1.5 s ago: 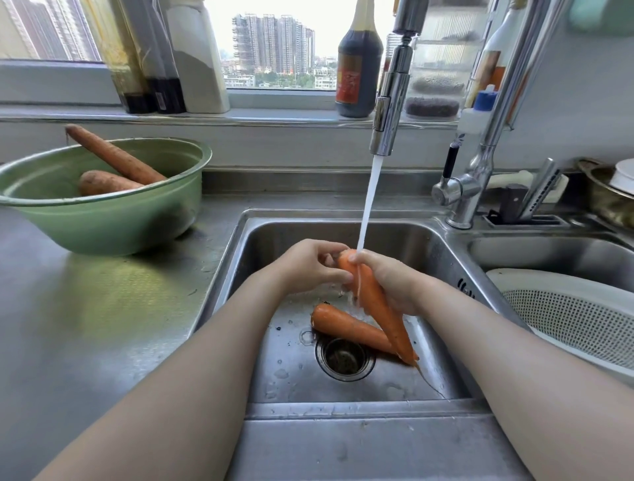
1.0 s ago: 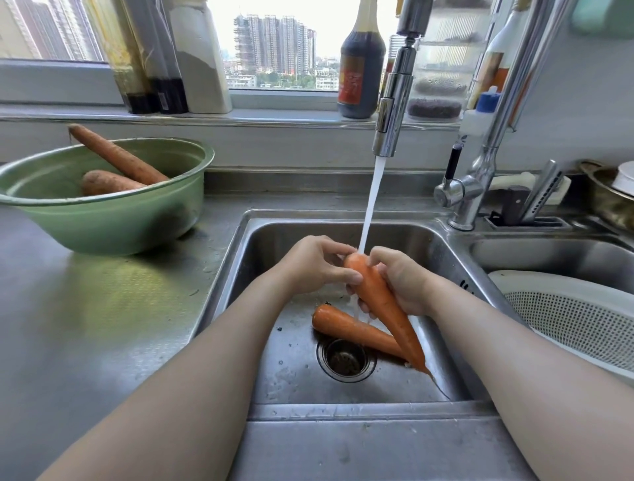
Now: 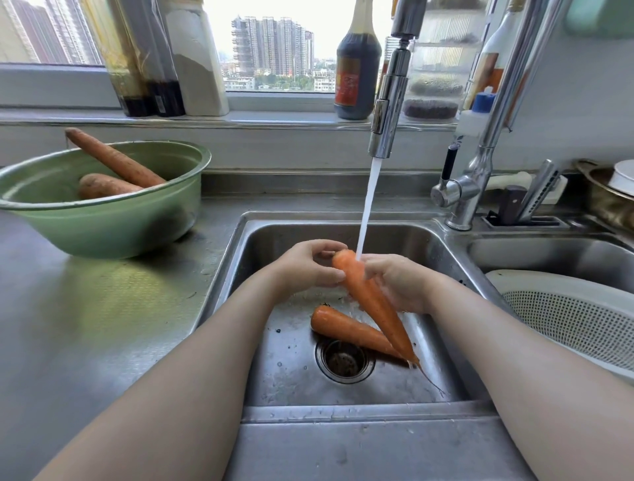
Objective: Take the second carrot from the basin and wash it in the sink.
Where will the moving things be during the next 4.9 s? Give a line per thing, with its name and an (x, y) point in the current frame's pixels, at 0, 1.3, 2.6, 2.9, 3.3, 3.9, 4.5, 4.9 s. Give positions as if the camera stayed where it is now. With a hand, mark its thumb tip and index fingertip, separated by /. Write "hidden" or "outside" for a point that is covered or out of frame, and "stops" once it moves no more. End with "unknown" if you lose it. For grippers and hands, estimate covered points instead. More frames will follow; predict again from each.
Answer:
left hand: (345, 278)/(348, 252) (339, 257)/(344, 245) (337, 252)/(346, 248) (339, 247)/(344, 244) (344, 258)/(345, 244) (348, 257)/(349, 244) (350, 264)/(350, 247) (347, 270)/(350, 249)
right hand: (353, 276)/(333, 271) (353, 267)/(347, 288) (354, 272)/(341, 286) (351, 267)/(339, 281) (349, 262)/(339, 278) (352, 262)/(339, 284) (357, 263)/(348, 282) (351, 260)/(339, 283)

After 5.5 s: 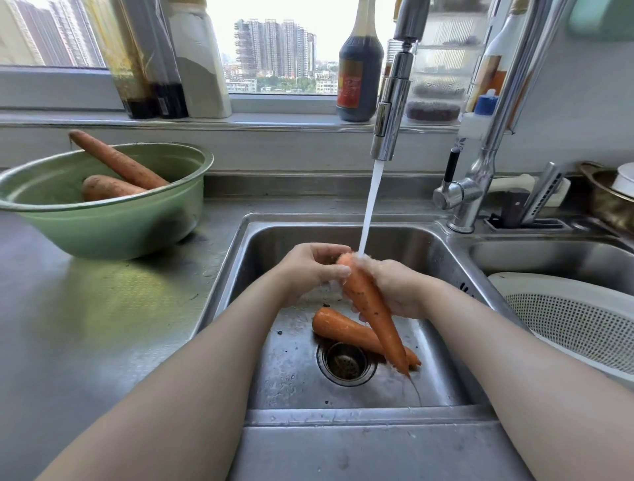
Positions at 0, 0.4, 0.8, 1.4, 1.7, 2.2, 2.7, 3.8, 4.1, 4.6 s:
orange carrot: (374, 309) (384, 306) (378, 301) (381, 304) (383, 305) (382, 306) (382, 308) (376, 297) stops
left hand: (348, 273)/(352, 252) (354, 270)/(354, 249) (344, 265)/(347, 247) (349, 274)/(352, 251) (353, 275)/(353, 252) (354, 273)/(354, 251) (353, 279)/(357, 254) (350, 240)/(344, 252) (348, 246)/(346, 254) (350, 240)/(339, 245)
right hand: (353, 252)/(342, 285) (367, 242)/(350, 269) (358, 272)/(341, 275) (355, 254)/(341, 277) (354, 259)/(342, 280) (360, 265)/(343, 289) (351, 250)/(343, 278) (359, 267)/(344, 287) (357, 268)/(342, 285) (347, 263)/(337, 279)

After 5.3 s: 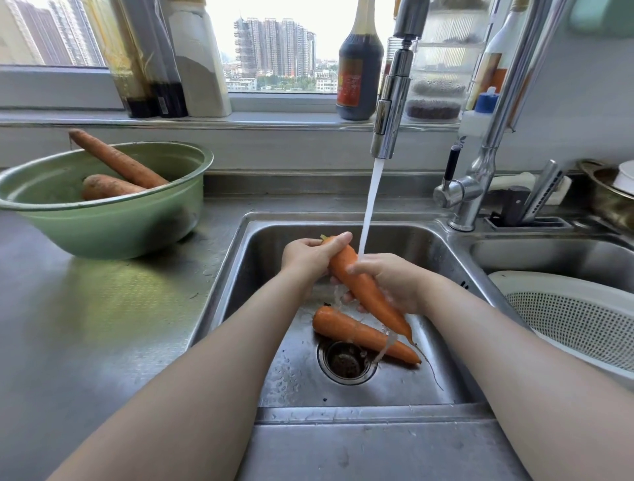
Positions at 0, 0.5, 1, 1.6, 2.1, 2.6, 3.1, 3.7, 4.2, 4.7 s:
orange carrot: (368, 291) (361, 287) (363, 286) (365, 285) (364, 285) (360, 285) (361, 284) (361, 278) (359, 280) (356, 273)
left hand: (349, 233)/(332, 243) (336, 235)/(334, 241) (335, 237)/(344, 242) (333, 236)/(342, 238) (338, 233)/(344, 237) (335, 234)/(341, 233) (337, 233)/(342, 232) (332, 224)/(322, 231) (331, 227)/(324, 227) (321, 228)/(324, 227)
right hand: (348, 274)/(332, 276) (356, 268)/(338, 278) (352, 261)/(341, 274) (353, 264)/(342, 273) (356, 265)/(343, 276) (354, 267)/(343, 277) (349, 263)/(341, 269) (352, 274)/(334, 269) (358, 278)/(342, 276) (361, 275)/(336, 261)

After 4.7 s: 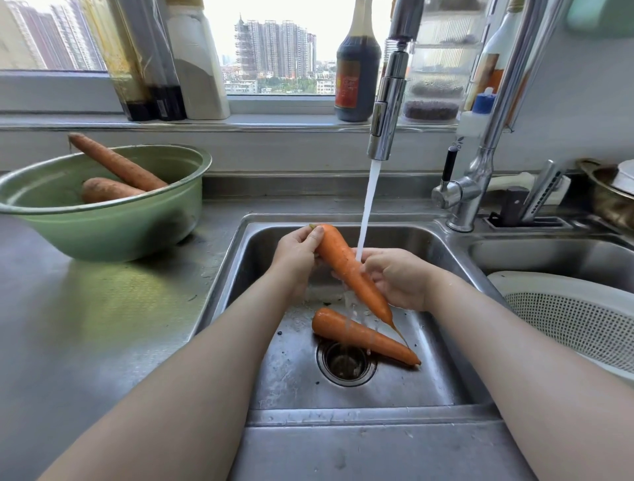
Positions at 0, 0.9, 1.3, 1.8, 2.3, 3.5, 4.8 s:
orange carrot: (355, 275) (365, 277) (363, 278) (362, 287) (334, 308) (357, 304) (358, 276)
left hand: (320, 230)/(323, 229) (333, 234)/(333, 233) (331, 234)/(329, 231) (360, 260)/(331, 226) (357, 252)/(352, 252) (342, 234)/(346, 249) (334, 230)/(329, 232)
right hand: (359, 277)/(334, 263) (358, 260)/(346, 276) (354, 272)/(343, 279) (354, 260)/(339, 282) (349, 258)/(353, 258) (359, 255)/(357, 244) (353, 257)/(343, 278)

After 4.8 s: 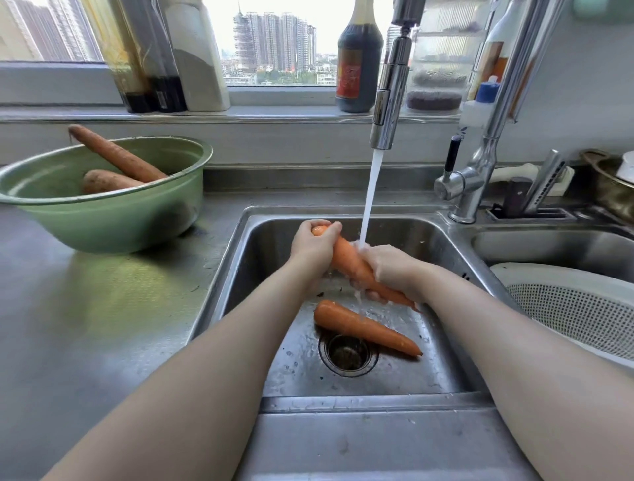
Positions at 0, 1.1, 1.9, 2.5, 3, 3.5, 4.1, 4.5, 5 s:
orange carrot: (360, 268) (375, 281) (312, 280) (327, 289) (320, 293) (318, 306) (331, 300) (369, 283) (384, 277)
left hand: (336, 221)/(331, 224) (355, 285)/(358, 259) (349, 289)/(330, 286) (366, 276)/(366, 265) (368, 235)/(362, 259) (363, 261)/(366, 281) (349, 230)/(352, 254) (342, 227)/(355, 228) (350, 230)/(367, 236)
right hand: (355, 249)/(345, 270) (364, 257)/(357, 286) (354, 235)/(359, 260) (370, 231)/(374, 246) (365, 239)/(377, 247) (365, 246)/(367, 265) (356, 288)/(357, 287) (343, 264)/(341, 268) (367, 232)/(355, 268)

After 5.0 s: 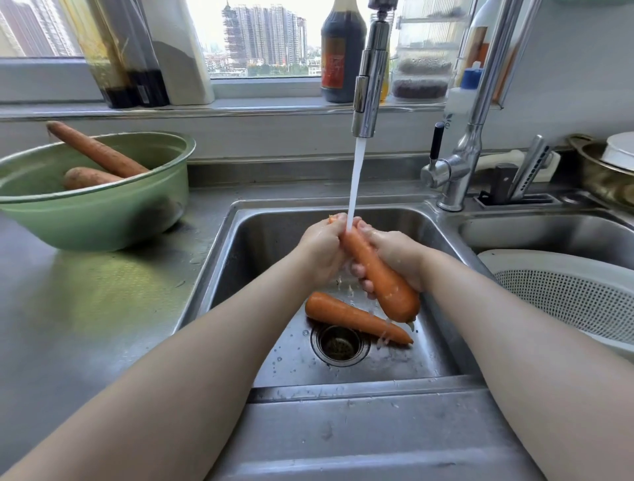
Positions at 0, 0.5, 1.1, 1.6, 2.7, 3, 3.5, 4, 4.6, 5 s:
orange carrot: (372, 267) (357, 264) (339, 260) (337, 250) (339, 243) (344, 238) (333, 243) (326, 245) (325, 241) (346, 232)
left hand: (338, 221)/(354, 226) (325, 229)/(325, 218) (312, 221)/(316, 225) (328, 218)/(339, 230) (331, 208)/(331, 220) (354, 230)/(331, 216) (337, 226)/(339, 233) (312, 211)/(311, 220) (308, 202)/(318, 213) (352, 236)/(321, 195)
right hand: (354, 222)/(344, 259) (341, 240)/(340, 266) (333, 250)/(336, 277) (341, 243)/(334, 268) (342, 237)/(336, 252) (360, 226)/(341, 255) (339, 233)/(329, 251) (330, 245)/(320, 260) (329, 246)/(321, 259) (366, 225)/(344, 248)

